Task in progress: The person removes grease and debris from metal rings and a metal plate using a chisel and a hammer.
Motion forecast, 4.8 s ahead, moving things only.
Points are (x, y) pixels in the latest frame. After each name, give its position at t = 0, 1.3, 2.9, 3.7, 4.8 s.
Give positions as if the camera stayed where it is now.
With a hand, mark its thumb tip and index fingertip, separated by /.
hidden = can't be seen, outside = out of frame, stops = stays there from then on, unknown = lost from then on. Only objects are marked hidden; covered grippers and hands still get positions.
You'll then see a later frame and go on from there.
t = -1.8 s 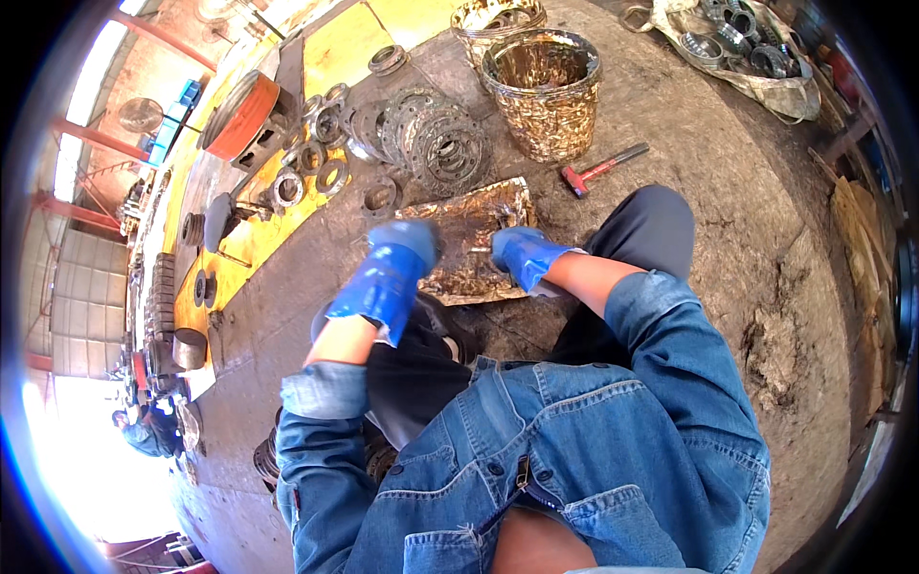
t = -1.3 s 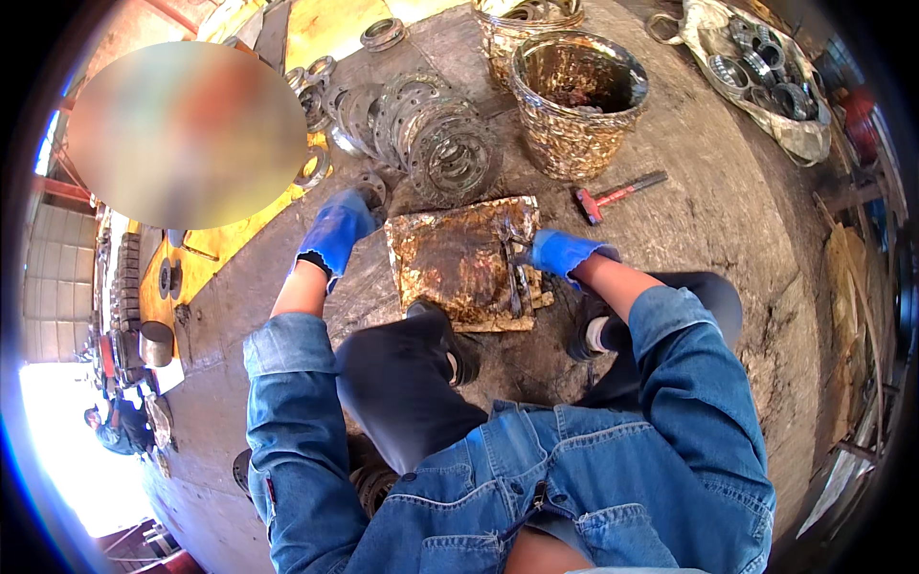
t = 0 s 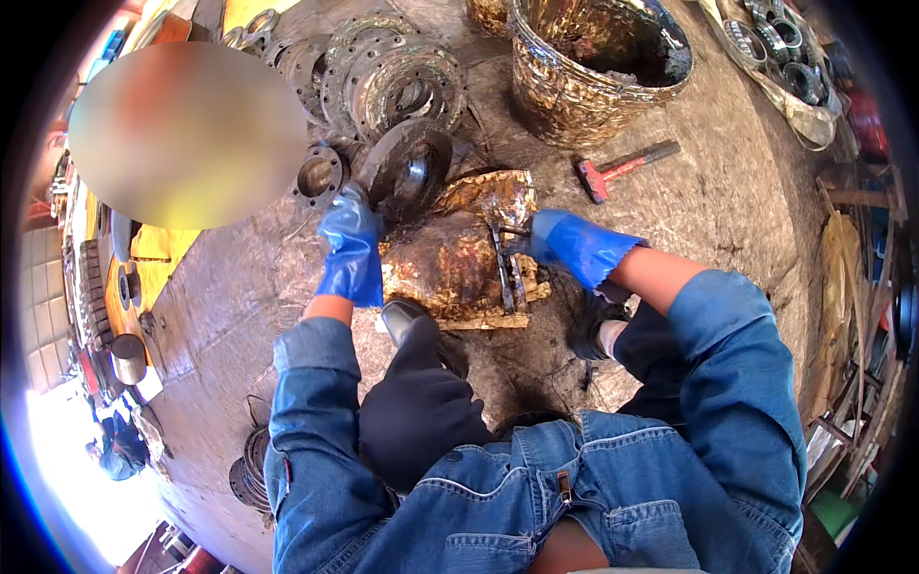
large metal flange ring with bolt holes: (402, 169) (394, 176) (391, 172) (397, 174) (469, 210)
thick greasy metal hub ring: (415, 171) (397, 183) (395, 180) (355, 182) (355, 182)
red hammer with black grip: (620, 168) (630, 179) (453, 206) (524, 203) (487, 181)
thin metal chisel: (517, 231) (541, 279) stops
left hand: (381, 206)/(353, 193) (383, 178)/(345, 164) (382, 162)/(355, 149) (400, 181)/(366, 160) (408, 216)/(405, 207)
right hand: (532, 247)/(540, 245) (634, 180)/(638, 178) (448, 226)/(449, 239) (530, 225)/(539, 225) (512, 189)/(506, 187)

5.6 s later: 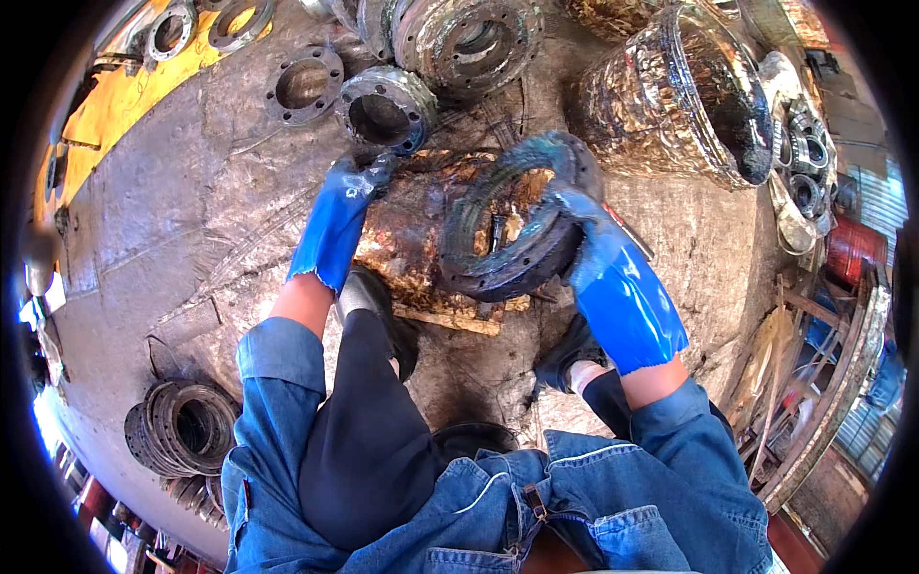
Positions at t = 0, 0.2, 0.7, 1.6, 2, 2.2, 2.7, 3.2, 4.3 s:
large metal flange ring with bolt holes: (518, 215) (535, 220) (537, 171) (499, 126) (487, 124) (505, 125) stops
thick greasy metal hub ring: (385, 110) (385, 110) (385, 110) (385, 110) (385, 110) (366, 112) (335, 131) (401, 175) hidden
thin metal chisel: (543, 297) (543, 297) (543, 297) (543, 297) (543, 297) (543, 297) (543, 297) (543, 297) (520, 290)
left hand: (393, 160)/(391, 155) (393, 161)/(391, 155) (380, 162)/(382, 156) (370, 176)/(372, 169) (343, 179)/(350, 162) (373, 114)/(374, 103) (329, 98)/(338, 83) (345, 167)/(361, 155) unknown
right hand: (559, 185)/(545, 187) (587, 187)/(576, 188) (610, 134)/(590, 141) (557, 64)/(540, 62) (466, 67)/(463, 69) (421, 85)/(430, 83) (344, 167)/(353, 152) (510, 265)/(517, 235) (527, 304)/(528, 295)

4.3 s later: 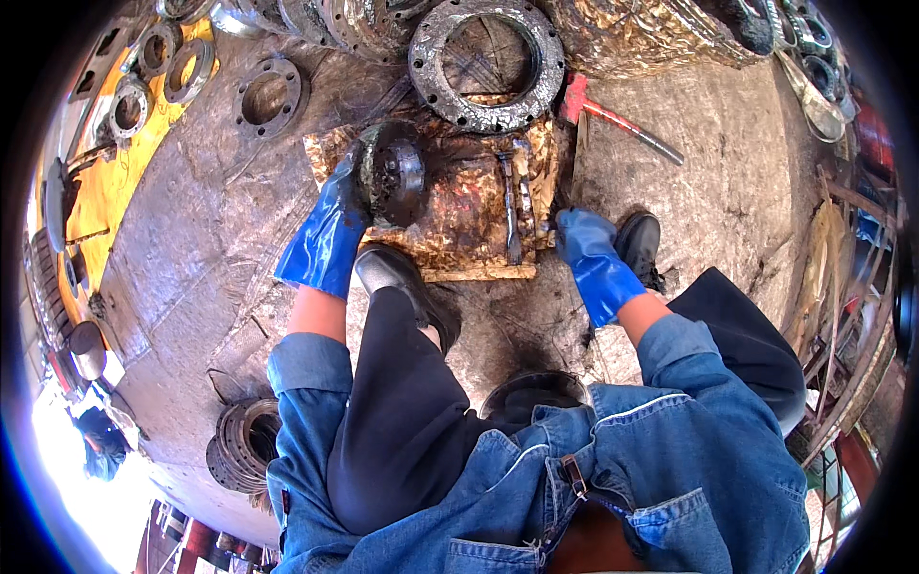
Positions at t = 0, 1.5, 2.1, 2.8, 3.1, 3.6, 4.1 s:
thick greasy metal hub ring: hidden (402, 182) (396, 176) (402, 162) (403, 165) (396, 168) (385, 167)
long flat metal scraper blade: (576, 165) (455, 130) (395, 160) (381, 185) (387, 195) (493, 155) (709, 32)
thin metal chisel: (554, 225) (542, 163) (522, 143) (531, 146) (536, 154) (669, 144) hidden
right hand: (567, 239)/(566, 229) (525, 136)/(511, 132) (491, 145)/(476, 143) (493, 162)/(485, 160) (502, 177)/(495, 172) (623, 150)/(615, 151) (753, 125)/(742, 80)

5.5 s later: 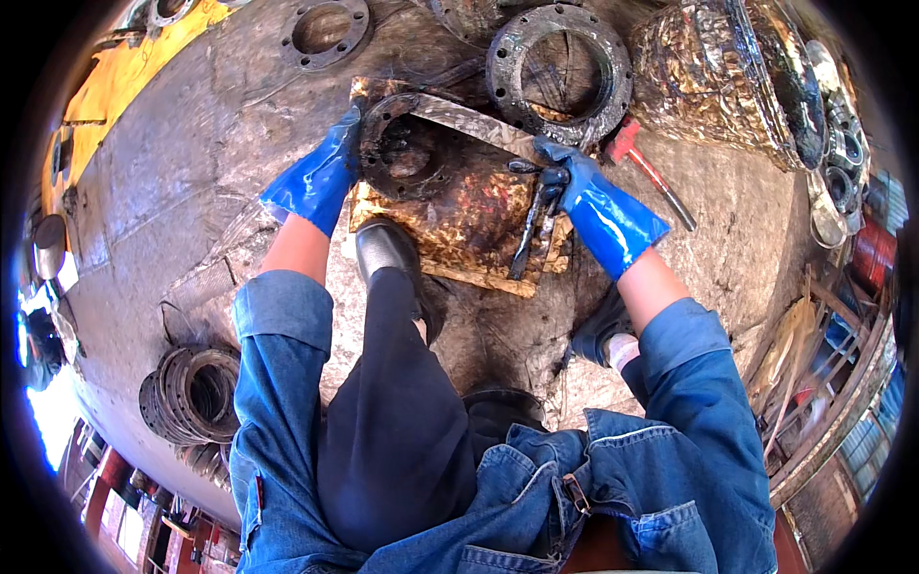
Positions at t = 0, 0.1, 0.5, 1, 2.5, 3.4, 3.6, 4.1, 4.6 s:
thick greasy metal hub ring: (406, 146) (404, 146) (407, 146) (413, 146) (411, 149) (455, 148) (461, 151) (419, 104) hidden
long flat metal scraper blade: (481, 126) (472, 124) (506, 149) (490, 193) (471, 140) (790, 165) (647, 191) (453, 22) hidden
thin metal chisel: (560, 188) (570, 150) (611, 153) (588, 192) (551, 202) (681, 279) (712, 302) (484, 176) hidden
left hand: (379, 100)/(393, 107) (378, 100)/(391, 107) (379, 100)/(391, 109) (383, 101)/(396, 114) (379, 106)/(392, 123) (467, 155)/(447, 165) (476, 174)/(452, 180) (448, 132)/(423, 128) unknown
right hand: (545, 145)/(536, 140) (538, 134)/(529, 131) (574, 162)/(567, 158) (552, 197)/(546, 200) (536, 154)/(529, 153) (788, 250)/(805, 223) (684, 270)/(680, 244) (512, 109)/(475, 95) (746, 5)/outside

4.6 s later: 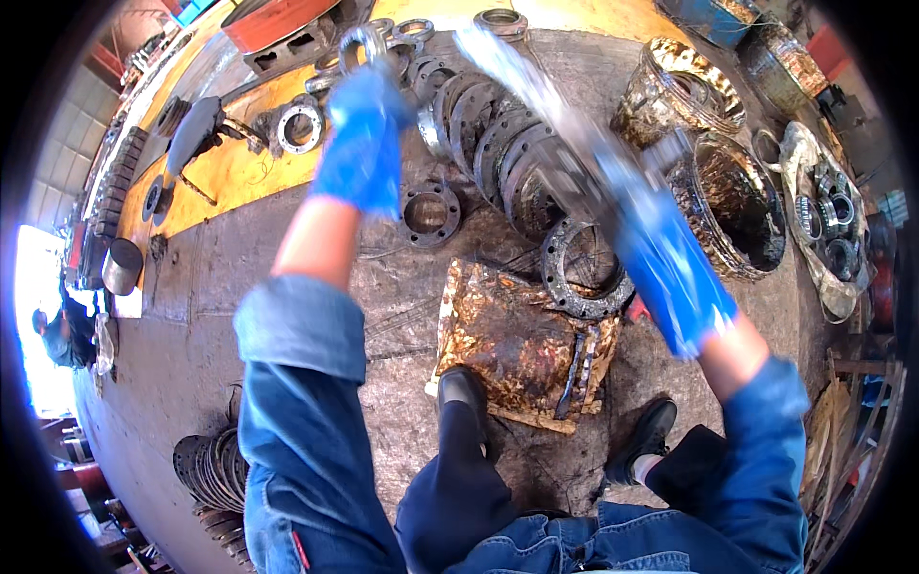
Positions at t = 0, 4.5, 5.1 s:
thick greasy metal hub ring: (363, 55) (275, 244) (275, 244)
long flat metal scraper blade: (524, 83) (647, 403) (667, 406)
thin metal chisel: (646, 165) (687, 489) (715, 481)
right hand: (632, 223)/(592, 212) (697, 456)/(704, 439) (694, 481)/(717, 432)

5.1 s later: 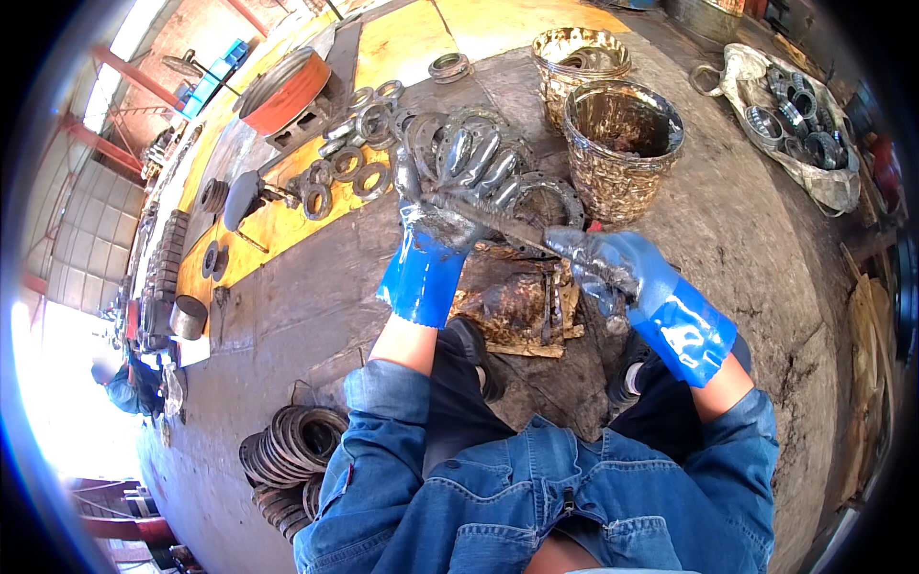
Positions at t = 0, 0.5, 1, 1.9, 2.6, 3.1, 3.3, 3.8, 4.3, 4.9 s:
long flat metal scraper blade: (500, 225) (512, 176) (525, 176) (543, 164) (516, 184) (503, 207) (502, 203) (497, 216) (557, 170) (671, 165)
thin metal chisel: (616, 301) (633, 284) (631, 273) (666, 252) (618, 272) (609, 248) (576, 268) (599, 258) (618, 200) hidden
left hand: (411, 167)/(472, 144) (455, 166)/(457, 150) (477, 179)/(456, 147) (501, 209)/(489, 180) (467, 213)/(463, 189) (421, 172)/(438, 149) (418, 168)/(441, 145) (412, 167)/(427, 142) (415, 148)/(444, 134) (412, 151)/(444, 141)
right hand: (595, 305)/(572, 246) (596, 254)/(578, 218) (598, 225)/(580, 198) (609, 224)/(589, 196) (591, 252)/(574, 221) (565, 242)/(555, 232) (547, 255)/(546, 239) (550, 251)/(540, 242) (587, 200)/(581, 196) (701, 179)/(694, 179)

